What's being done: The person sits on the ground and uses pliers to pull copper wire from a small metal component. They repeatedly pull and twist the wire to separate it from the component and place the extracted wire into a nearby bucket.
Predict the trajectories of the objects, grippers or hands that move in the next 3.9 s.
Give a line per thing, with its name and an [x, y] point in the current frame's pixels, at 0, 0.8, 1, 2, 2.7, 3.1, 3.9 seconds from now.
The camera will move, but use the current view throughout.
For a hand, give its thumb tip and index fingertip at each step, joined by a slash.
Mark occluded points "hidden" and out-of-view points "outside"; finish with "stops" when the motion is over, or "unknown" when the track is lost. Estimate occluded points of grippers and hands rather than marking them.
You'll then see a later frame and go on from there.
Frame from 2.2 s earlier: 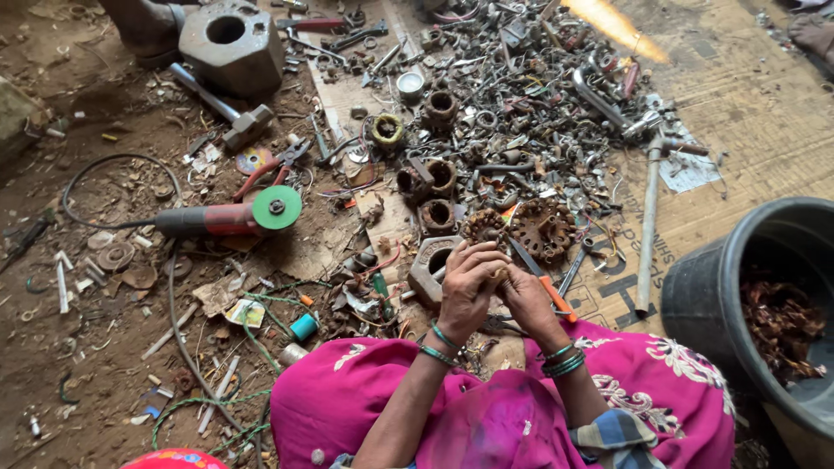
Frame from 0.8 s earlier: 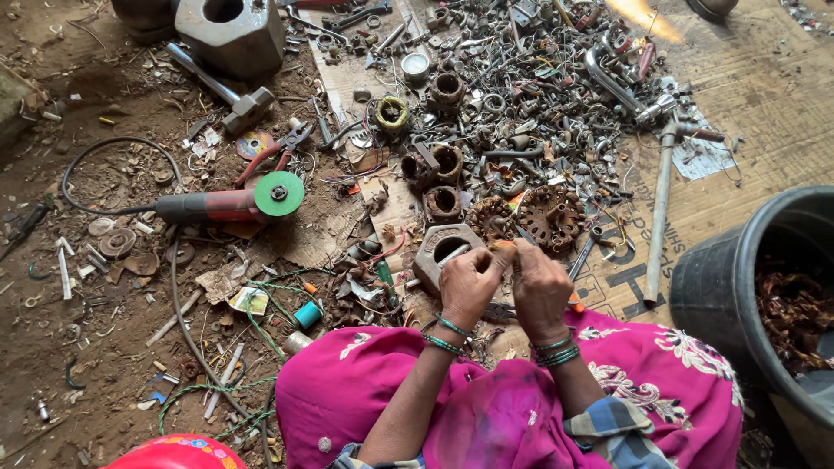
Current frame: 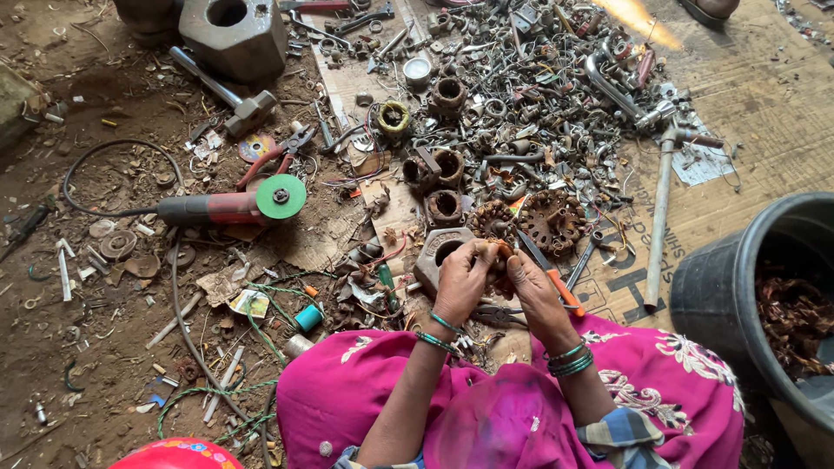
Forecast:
small copper wire coil: [502, 254] [499, 247] [496, 247] [533, 241] [525, 254] stops
left hand: [494, 244]/[497, 249] [498, 243]/[493, 247] [491, 243]/[490, 246] [361, 216]/[373, 218] [490, 243]/[492, 228] [504, 249]/[502, 241] [510, 258]/[508, 248]
right hand: [514, 258]/[491, 253] [506, 259]/[491, 252] [513, 254]/[493, 267] [544, 253]/[520, 253] [525, 265]/[519, 253] [516, 268]/[514, 253] [523, 265]/[510, 253]

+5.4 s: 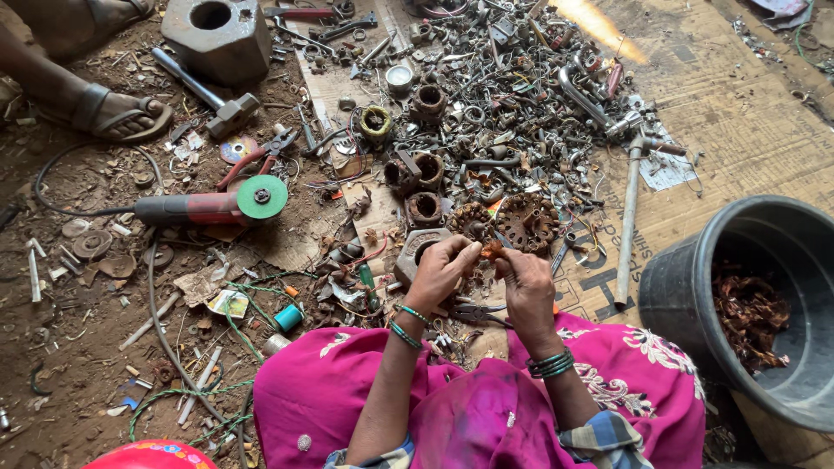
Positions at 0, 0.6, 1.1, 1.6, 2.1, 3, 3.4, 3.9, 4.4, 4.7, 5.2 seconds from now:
small copper wire coil: [491, 250] [493, 252] [732, 241] hidden hidden hidden hidden hidden hidden hidden hidden
left hand: [478, 246]/[476, 255] [480, 247]/[476, 253] [414, 241]/[412, 237] [377, 236]/[348, 211] [471, 297]/[426, 243] [503, 319]/[469, 284] [492, 326]/[457, 278] [477, 311]/[450, 294] [377, 240]/[360, 221] [368, 229]/[347, 214] [318, 217]/[289, 202]
right hand: [498, 262]/[498, 249] [499, 260]/[501, 253] [717, 269]/[727, 264] [790, 285]/[789, 278] [662, 275]/[711, 245] [475, 321]/[488, 286] [457, 332]/[453, 299] [453, 318]/[441, 285] [530, 264]/[562, 230] [498, 274]/[503, 256] [472, 264]/[476, 259]

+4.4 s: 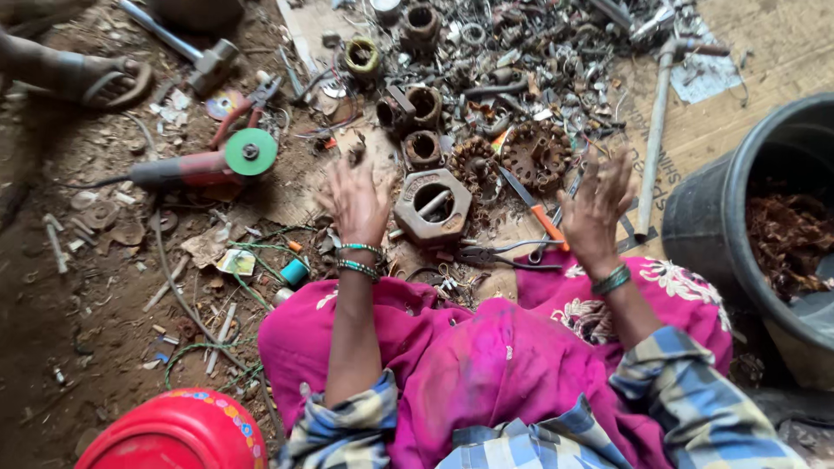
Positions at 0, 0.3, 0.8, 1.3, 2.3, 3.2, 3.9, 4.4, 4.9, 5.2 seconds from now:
thin copper wire strand: hidden hidden hidden hidden hidden hidden hidden [423, 238] [477, 247] [472, 247]
left hand: [391, 180]/[371, 160] [380, 168]/[357, 153] [323, 161]/[291, 146] [299, 158]/[268, 147] [308, 163]/[280, 150] [318, 166]/[290, 151] [321, 165]/[293, 148] [353, 169]/[332, 152] [466, 278]/[469, 253] [451, 273]/[451, 248]
right hand: [561, 194]/[599, 154] [526, 206]/[531, 186] [497, 197]/[501, 191] [570, 180]/[568, 165] [469, 252]/[458, 235] [445, 287]/[422, 268] [427, 235]/[413, 224] [436, 219]/[436, 211] [488, 242]/[481, 244] [513, 238]/[502, 239]

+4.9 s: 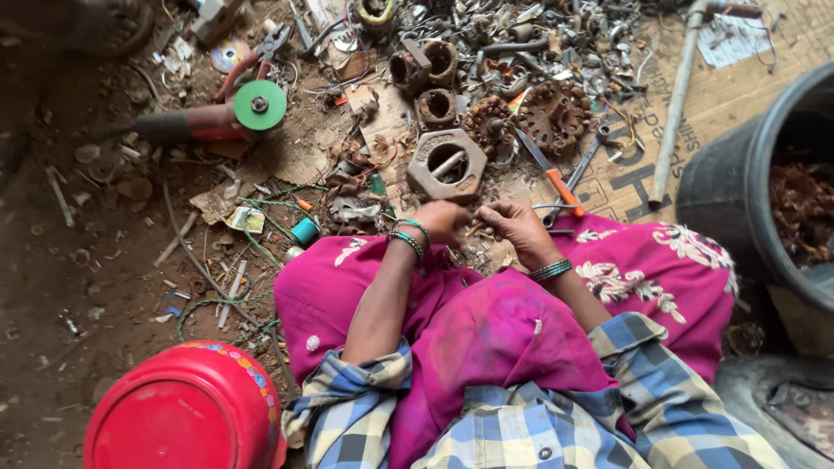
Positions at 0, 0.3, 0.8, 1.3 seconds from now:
thin copper wire strand: [474, 218] [470, 218] [466, 211] [494, 208]
left hand: [462, 249]/[467, 224] [447, 244]/[449, 219] [428, 171]/[428, 178] [424, 209]/[437, 174]
right hand: [486, 211]/[479, 214] [512, 209]/[501, 209] [528, 185]/[526, 197] [529, 182]/[527, 192]

